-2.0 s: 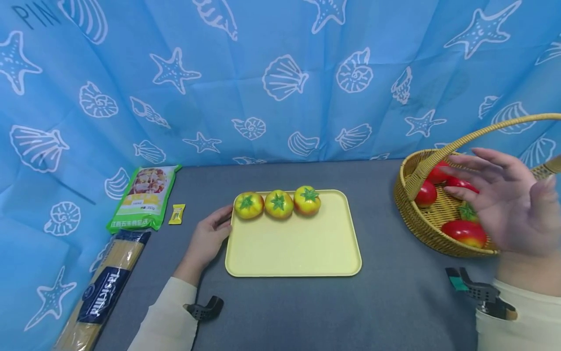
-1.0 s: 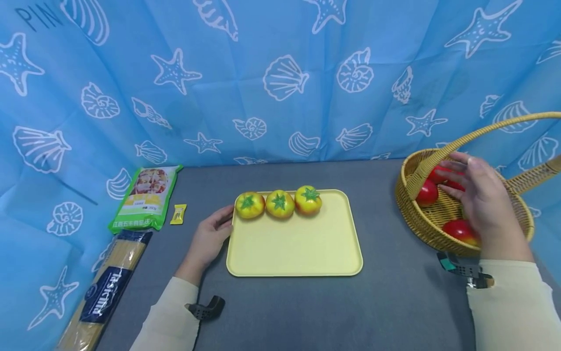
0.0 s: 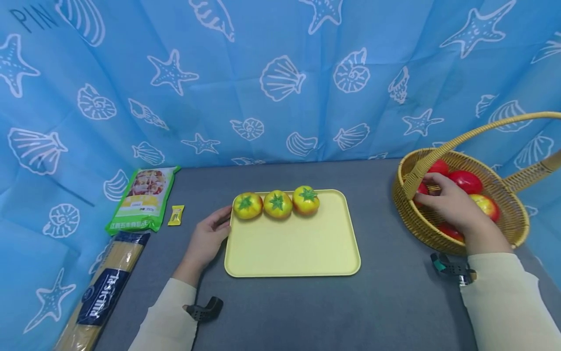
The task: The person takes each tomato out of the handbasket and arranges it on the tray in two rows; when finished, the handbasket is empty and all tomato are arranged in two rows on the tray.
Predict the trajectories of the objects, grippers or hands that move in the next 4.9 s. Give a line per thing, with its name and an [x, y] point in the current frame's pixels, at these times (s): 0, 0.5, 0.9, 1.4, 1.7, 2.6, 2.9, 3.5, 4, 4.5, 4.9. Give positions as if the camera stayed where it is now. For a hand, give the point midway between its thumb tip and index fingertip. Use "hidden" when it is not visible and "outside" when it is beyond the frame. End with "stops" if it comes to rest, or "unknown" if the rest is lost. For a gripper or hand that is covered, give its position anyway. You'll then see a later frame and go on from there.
red-yellow tomato: [422, 191] [422, 192] [430, 183] [448, 175] [464, 175] [488, 162] [478, 160] [403, 175] [368, 185] [344, 195] [337, 197]
right hand: [423, 187] [422, 190] [430, 178] [454, 166] [470, 166] [498, 154] [482, 154] [409, 175] [372, 183] [347, 189] [338, 189]

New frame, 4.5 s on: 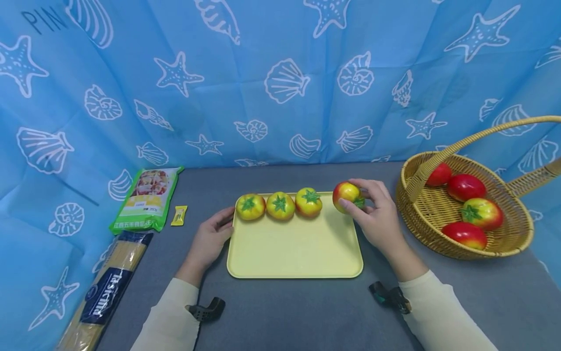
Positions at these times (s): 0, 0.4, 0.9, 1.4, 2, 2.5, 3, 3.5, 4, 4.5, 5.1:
red-yellow tomato: [347, 197] [340, 199] [334, 198] stops
right hand: [350, 191] [341, 191] [340, 196] [346, 191] [370, 176] [397, 170] [461, 165] [540, 155] unknown

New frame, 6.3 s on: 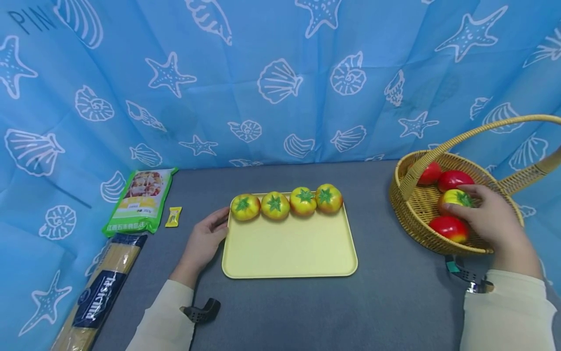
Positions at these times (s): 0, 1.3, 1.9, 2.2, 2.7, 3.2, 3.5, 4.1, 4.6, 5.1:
red-yellow tomato: [456, 204] [492, 179] [511, 174] [513, 173] [461, 174] [382, 188] [346, 202] [298, 228] [266, 246] [248, 238]
right hand: [463, 195] [499, 170] [516, 159] [520, 158] [461, 170] [380, 190] [344, 205] [293, 232] [263, 250] [245, 241]

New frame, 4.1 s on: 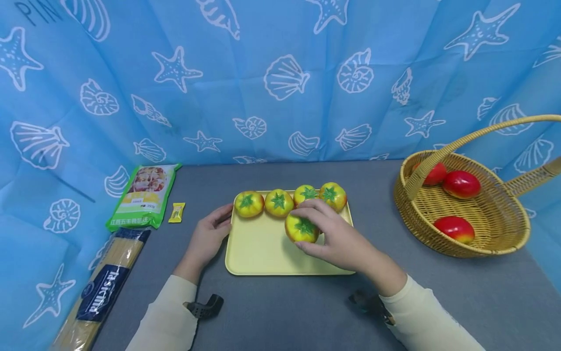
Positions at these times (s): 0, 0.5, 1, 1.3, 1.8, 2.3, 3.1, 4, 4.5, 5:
red-yellow tomato: [302, 226] [270, 244] [251, 236] [250, 231] stops
right hand: [298, 230] [267, 247] [249, 238] [249, 233] [251, 231] [264, 222] [326, 198] [425, 173] [474, 169] [514, 161]

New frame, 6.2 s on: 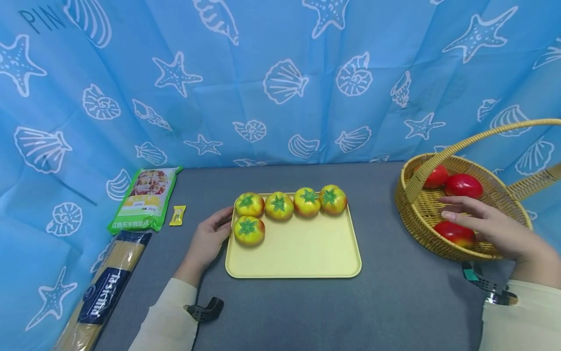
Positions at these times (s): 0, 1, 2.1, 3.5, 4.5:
red-yellow tomato: [455, 233] [453, 207] [492, 180] [327, 222] [283, 235]
right hand: [446, 208] [452, 200] [494, 174] [328, 223] [282, 238]

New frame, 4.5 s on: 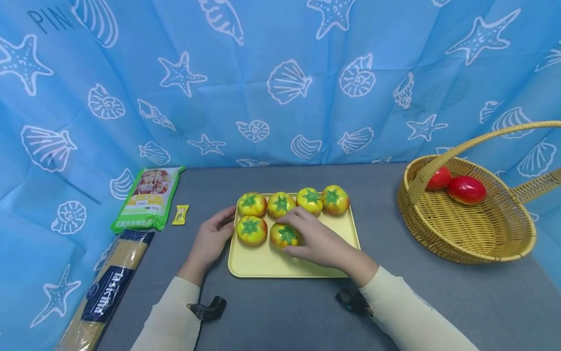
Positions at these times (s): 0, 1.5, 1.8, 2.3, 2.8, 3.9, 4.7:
right hand: [285, 238] [297, 219] [313, 211] [356, 194] [413, 176] [500, 159] [500, 151]

